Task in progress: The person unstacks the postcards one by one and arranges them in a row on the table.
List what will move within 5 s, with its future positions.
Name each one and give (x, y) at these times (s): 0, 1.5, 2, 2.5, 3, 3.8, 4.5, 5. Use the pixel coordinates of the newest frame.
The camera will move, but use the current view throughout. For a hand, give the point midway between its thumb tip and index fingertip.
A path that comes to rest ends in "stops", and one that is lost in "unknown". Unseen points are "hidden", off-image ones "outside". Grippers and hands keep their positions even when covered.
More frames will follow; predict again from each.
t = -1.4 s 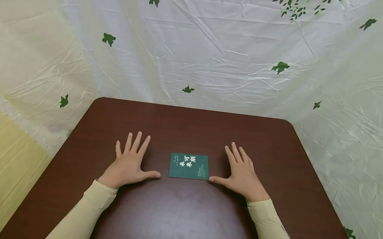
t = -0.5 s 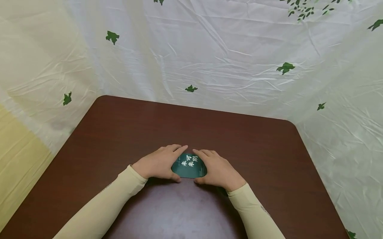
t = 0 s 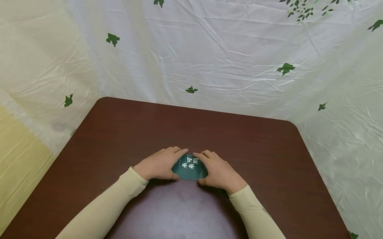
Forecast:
green postcard with four large white characters: (190, 167) (190, 168) (188, 163) (165, 144) (143, 138) (140, 138) stops
left hand: (191, 163) (191, 163) (188, 157) (164, 139) (141, 133) (138, 133) (182, 152) (188, 162)
right hand: (202, 166) (202, 166) (199, 161) (176, 144) (154, 137) (152, 136) (193, 160) (201, 167)

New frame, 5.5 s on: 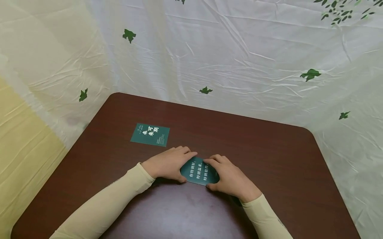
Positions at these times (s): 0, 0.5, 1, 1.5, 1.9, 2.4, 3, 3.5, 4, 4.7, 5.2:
green postcard with three lines of text: (200, 171) (199, 172) (195, 171) (194, 171) (201, 187) (200, 196) (199, 202) (184, 179) (183, 162) stops
white postcard with red print: hidden (203, 182) (203, 182) (203, 182) (203, 182) (203, 182) (203, 182) (203, 182) (203, 182) (197, 167) (197, 167)
left hand: (198, 166) (198, 165) (194, 161) (189, 153) (190, 161) (187, 165) (185, 166) (183, 153) (197, 166) stops
right hand: (211, 171) (212, 170) (209, 166) (204, 157) (205, 163) (203, 168) (200, 169) (200, 158) (212, 172) (208, 170) (208, 170)

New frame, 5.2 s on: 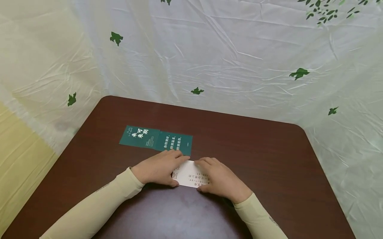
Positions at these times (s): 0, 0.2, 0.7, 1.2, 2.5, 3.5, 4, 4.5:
white postcard with red print: (192, 174) (192, 174) (192, 174) (202, 160) (211, 149) (210, 149) (210, 152) (213, 149)
left hand: (190, 169) (190, 170) (191, 168) (200, 154) (208, 146) (205, 145) (204, 145) (194, 170)
right hand: (203, 173) (205, 173) (206, 174) (215, 158) (221, 151) (219, 151) (217, 152) (203, 177)

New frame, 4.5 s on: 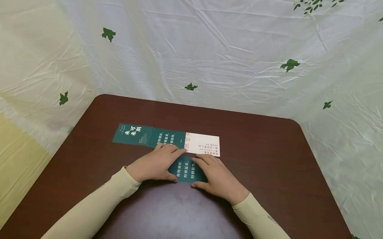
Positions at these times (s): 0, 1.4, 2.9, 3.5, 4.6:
green postcard with three lines of text: (187, 171) (187, 172) (231, 147) stops
left hand: (189, 165) (187, 167) (231, 145) (239, 145) (234, 145)
right hand: (198, 171) (199, 171) (241, 149) (246, 149) (243, 149)

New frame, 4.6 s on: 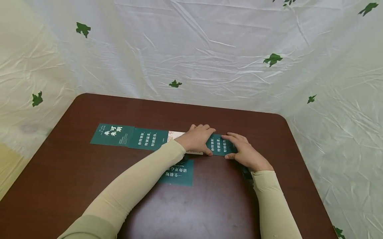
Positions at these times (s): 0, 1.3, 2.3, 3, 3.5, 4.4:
green postcard with two lines of text: (175, 172) (174, 171) (173, 172) (188, 166) (220, 153) (255, 148)
left hand: (220, 141) (173, 168) (172, 170) (186, 164) (217, 152) (254, 146)
right hand: (229, 146) (186, 171) (186, 171) (199, 166) (229, 154) (265, 147)

